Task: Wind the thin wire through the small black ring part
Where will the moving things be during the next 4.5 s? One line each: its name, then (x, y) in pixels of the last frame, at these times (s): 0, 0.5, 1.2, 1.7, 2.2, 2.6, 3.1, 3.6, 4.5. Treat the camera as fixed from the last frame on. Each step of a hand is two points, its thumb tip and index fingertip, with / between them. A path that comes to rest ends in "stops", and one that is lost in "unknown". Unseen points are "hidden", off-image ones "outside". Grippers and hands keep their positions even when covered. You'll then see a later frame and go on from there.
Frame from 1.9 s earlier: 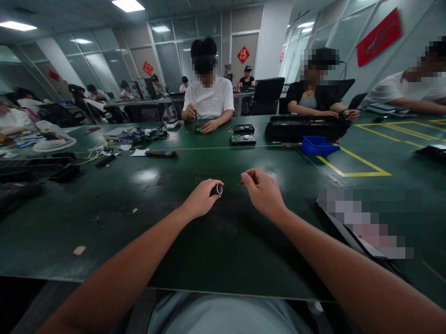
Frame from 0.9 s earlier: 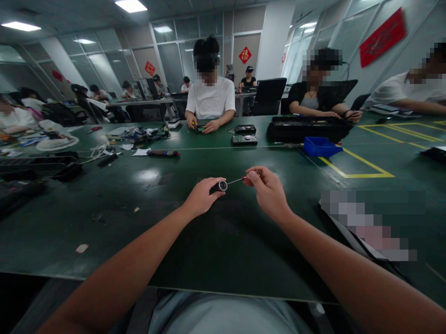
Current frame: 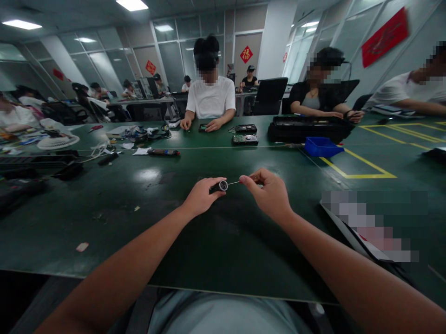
right hand: (241, 177)/(249, 185) (242, 180)/(240, 179) (245, 181)/(239, 176) (244, 180)/(238, 176) (245, 179)/(239, 176) (247, 176)/(241, 171) (248, 174)/(245, 174) (253, 166)/(250, 176) (243, 175)/(247, 184)

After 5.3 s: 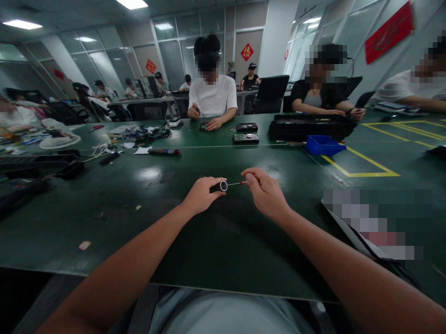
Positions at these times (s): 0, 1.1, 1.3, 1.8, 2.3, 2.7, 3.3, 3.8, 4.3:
black cylindrical housing with silver rim: (220, 186) (220, 186) (219, 186) (219, 186) (218, 187) (218, 186) (219, 185) (222, 187) (234, 201)
small red-handled screwdriver: (242, 183) (243, 179) (244, 178) (242, 178) (241, 181) (240, 181) (247, 177) (248, 174) (249, 174)
small round metal insert: (224, 186) (224, 185) (224, 185) (223, 185) (223, 186) (222, 186) (222, 185) (236, 203) hidden
left hand: (224, 192)/(227, 180) (224, 192)/(228, 180) (225, 192)/(228, 179) (224, 192)/(227, 179) (224, 192)/(226, 181) (224, 192)/(226, 181) (223, 191)/(226, 180) (231, 190)/(228, 184) (239, 206)/(238, 200)
right hand: (247, 175)/(241, 176) (250, 169)/(246, 173) (251, 169)/(247, 172) (249, 170)/(245, 174) (243, 178)/(241, 176) (246, 175)/(242, 175) (257, 165)/(252, 172) (262, 164)/(256, 168) (262, 164)/(255, 168)

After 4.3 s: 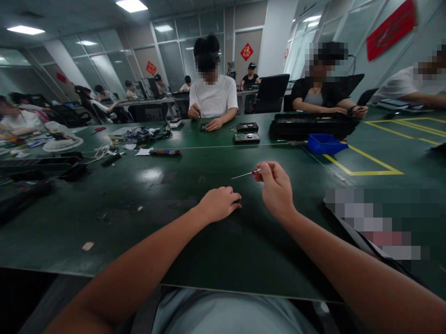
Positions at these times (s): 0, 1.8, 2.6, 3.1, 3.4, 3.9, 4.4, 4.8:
black cylindrical housing with silver rim: (236, 201) hidden hidden (200, 170) (224, 187) stops
small red-handled screwdriver: (250, 173) (246, 179) (246, 180) (247, 178) (247, 177) (245, 176) (243, 179) (242, 181)
right hand: (263, 164)/(257, 167) (256, 167)/(251, 173) (255, 168)/(250, 174) (256, 167)/(251, 171) (255, 166)/(252, 172) (253, 168)/(248, 170) (249, 171)/(248, 177) (244, 174)/(252, 186)

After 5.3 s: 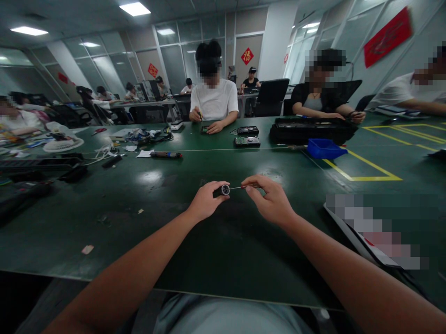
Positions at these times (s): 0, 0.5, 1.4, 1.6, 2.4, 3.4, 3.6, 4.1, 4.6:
black cylindrical housing with silver rim: (222, 190) (222, 191) (223, 191) (224, 191) (223, 192) (222, 189) (225, 189) (220, 185) (234, 194)
small red-handled screwdriver: (243, 186) (245, 188) (248, 183) (248, 182) (245, 186) (246, 182) (248, 185) (253, 179) (257, 176)
small round metal insert: (226, 190) (227, 191) (227, 190) (228, 190) (227, 191) (226, 189) (227, 189) (245, 203) (245, 203)
left hand: (228, 197)/(230, 184) (229, 198)/(231, 186) (229, 197)/(232, 186) (229, 198)/(232, 186) (229, 198)/(231, 187) (228, 196)/(231, 183) (228, 196)/(232, 185) (226, 190)/(227, 179) (241, 200)/(241, 193)
right hand: (248, 185)/(242, 188) (252, 183)/(244, 186) (259, 170)/(255, 177) (256, 172)/(252, 177) (247, 183)/(245, 185) (255, 171)/(251, 178) (259, 170)/(257, 179) (268, 168)/(261, 172) (275, 166)/(267, 170)

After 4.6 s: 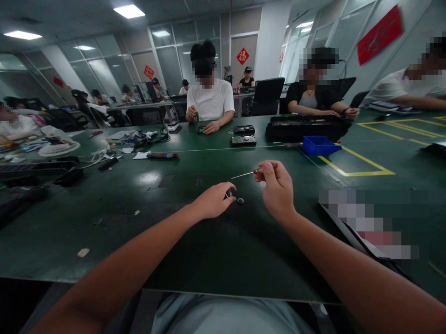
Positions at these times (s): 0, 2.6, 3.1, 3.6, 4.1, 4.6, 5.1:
black cylindrical housing with silver rim: (229, 193) hidden hidden (112, 174) (209, 178) (221, 195) (218, 189)
small red-handled screwdriver: (250, 173) (244, 181) (244, 181) (244, 182) (245, 180) (244, 189) (239, 181)
small round metal insert: (240, 201) hidden hidden hidden hidden (221, 195) (221, 188)
right hand: (267, 163)/(259, 167) (255, 167)/(250, 173) (254, 168)/(248, 175) (253, 168)/(249, 175) (255, 168)/(250, 174) (246, 170)/(248, 183) (246, 173)/(242, 176)

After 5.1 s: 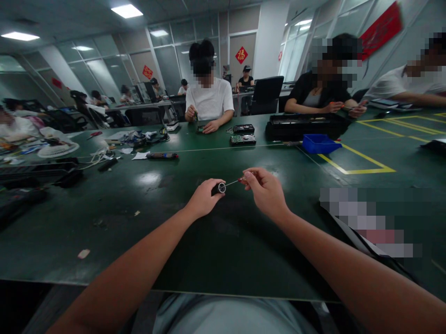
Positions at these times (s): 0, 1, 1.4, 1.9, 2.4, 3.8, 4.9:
right hand: (246, 173)/(243, 175) (233, 173)/(245, 192) (236, 167)/(251, 189) (241, 180)/(240, 180) (244, 175)/(239, 178) (251, 167)/(247, 172) (242, 177)/(239, 183)

